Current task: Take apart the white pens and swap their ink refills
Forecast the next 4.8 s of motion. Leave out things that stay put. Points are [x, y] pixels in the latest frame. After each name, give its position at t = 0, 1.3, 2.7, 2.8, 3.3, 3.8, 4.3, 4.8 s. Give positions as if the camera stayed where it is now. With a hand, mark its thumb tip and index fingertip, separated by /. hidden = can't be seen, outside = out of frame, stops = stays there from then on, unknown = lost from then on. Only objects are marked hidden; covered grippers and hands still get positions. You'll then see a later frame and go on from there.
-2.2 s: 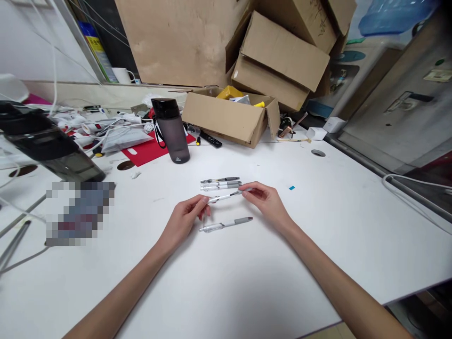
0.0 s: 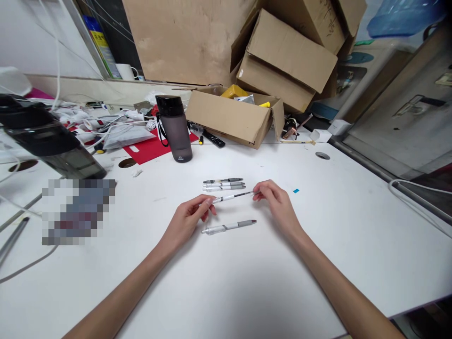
black ink refill: [242, 194] [241, 183] [237, 188] [237, 188] [242, 189] [238, 189] [236, 189] [240, 186]

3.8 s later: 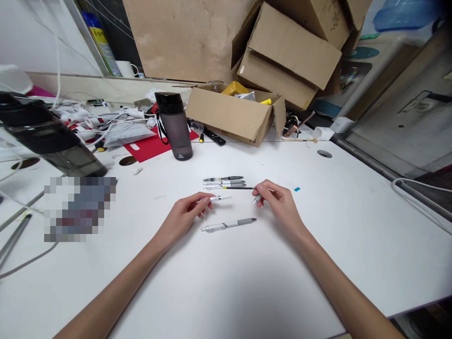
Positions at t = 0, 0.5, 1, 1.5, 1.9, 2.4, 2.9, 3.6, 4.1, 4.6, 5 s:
white pen with grey grip: [218, 198] [218, 196] [218, 197] [215, 192] [212, 189] [218, 194] [221, 197] [218, 192] [220, 193] [226, 198] [228, 202]
black ink refill: [238, 187] [236, 187] [240, 184] [247, 185] [247, 186] [239, 191] [239, 195] [238, 188] [239, 191] hidden hidden
grey pen grip section: [258, 198] [259, 192] [259, 193] [266, 196] [266, 197] [257, 194] [252, 197] [263, 184] [258, 188] [250, 196] hidden
left hand: [210, 199]/[217, 199] [210, 198]/[216, 198] [210, 198]/[216, 198] [206, 194]/[212, 198] [204, 191]/[210, 197] [208, 196]/[215, 195] [213, 201]/[218, 197] [208, 196]/[214, 192] [210, 198]/[215, 193] [214, 201]/[221, 200] [216, 204]/[222, 201]
right hand: [258, 184]/[257, 197] [254, 189]/[251, 189] [258, 184]/[257, 193] [266, 177]/[262, 197] [266, 177]/[262, 198] [253, 190]/[251, 197] [248, 193]/[247, 199] [259, 186]/[258, 183] [254, 189]/[253, 187] [245, 199]/[244, 194] [245, 196]/[244, 196]

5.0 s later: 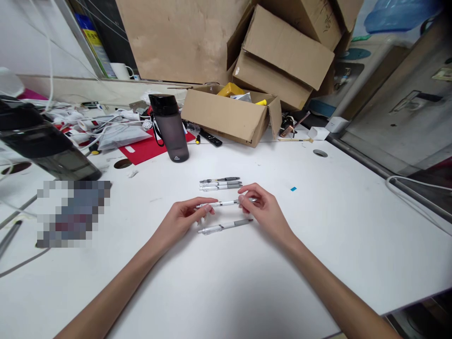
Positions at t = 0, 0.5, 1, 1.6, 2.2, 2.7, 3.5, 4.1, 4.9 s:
white pen with grey grip: [224, 203] [224, 204] [224, 205] [224, 203] [210, 206] [221, 214] [271, 193] stops
left hand: [212, 206]/[218, 203] [209, 204]/[217, 203] [210, 204]/[218, 204] [210, 204]/[217, 205] [213, 204]/[216, 208] [224, 220]/[225, 230] [205, 207]/[210, 212] [207, 210]/[210, 216] [207, 210]/[210, 217]
right hand: [240, 197]/[239, 197] [247, 194]/[239, 198] [243, 201]/[237, 195] [244, 197]/[236, 200] [231, 208]/[222, 208] [231, 200]/[224, 204] [294, 171]/[293, 179] [295, 172]/[297, 176] [297, 172]/[299, 176]

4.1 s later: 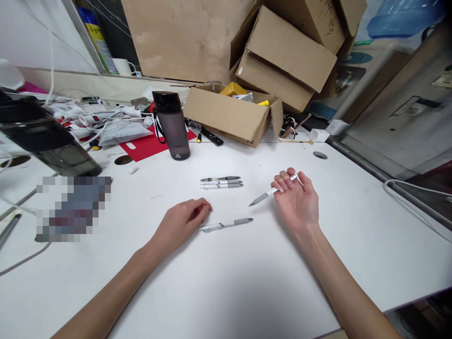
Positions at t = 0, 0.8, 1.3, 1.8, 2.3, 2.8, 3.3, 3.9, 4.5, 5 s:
white pen with grey grip: [273, 190] [273, 190] [273, 190] [274, 190] [272, 188] [227, 212] [226, 194] [223, 215] [224, 220] [223, 221]
left hand: [207, 208]/[210, 214] [208, 208]/[210, 215] [208, 208]/[210, 215] [208, 209]/[211, 215] [208, 208]/[215, 212] [221, 216]/[223, 204] [208, 199]/[208, 200] [203, 216]/[203, 215] [204, 228]/[206, 221] [201, 232]/[207, 221]
right hand: [296, 172]/[298, 177] [298, 172]/[300, 177] [298, 172]/[300, 176] [299, 172]/[300, 177] [276, 180]/[277, 177] [237, 216]/[223, 208] [253, 194]/[244, 194] [245, 209]/[240, 214] [246, 214]/[242, 218] [245, 222]/[241, 219]

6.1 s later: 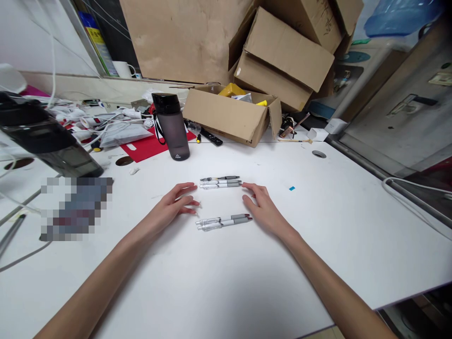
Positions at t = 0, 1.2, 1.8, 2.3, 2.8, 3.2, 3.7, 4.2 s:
white pen with grey grip: [221, 186] [230, 183] [220, 196] [220, 201] stops
left hand: [195, 194]/[197, 186] [204, 197]/[210, 184] [205, 200]/[203, 196] [208, 204]/[211, 202] [209, 206]/[213, 206] [210, 208]/[205, 220] [208, 201]/[211, 209] [210, 204]/[218, 203]
right hand: [246, 196]/[242, 186] [253, 184]/[254, 180] [242, 194]/[243, 195] [235, 203]/[230, 205] [239, 202]/[235, 211] [250, 206]/[240, 212] [238, 199]/[230, 200] [236, 201]/[233, 203]

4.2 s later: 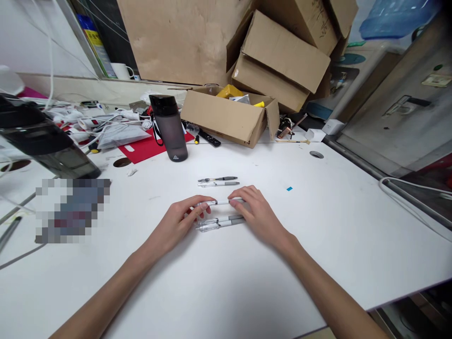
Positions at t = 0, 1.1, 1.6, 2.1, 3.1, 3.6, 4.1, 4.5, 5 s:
white pen with grey grip: [220, 202] [219, 201] [216, 197] [212, 196] [215, 199] [208, 193] stops
black ink refill: hidden hidden [233, 192] [232, 191] [234, 195] [241, 183] stops
grey pen grip section: hidden [242, 197] [248, 188] [257, 184] [246, 206] [260, 193] [263, 186] stops
left hand: [207, 204]/[216, 204] [208, 203]/[209, 220] [208, 201]/[214, 200] [204, 199]/[210, 196] [207, 203]/[213, 201] [201, 197]/[207, 193] stops
right hand: [233, 202]/[231, 204] [236, 200]/[231, 200] [245, 190]/[240, 188] [254, 184]/[250, 182] [244, 189]/[247, 205] [260, 179]/[260, 194] [256, 182]/[254, 184] stops

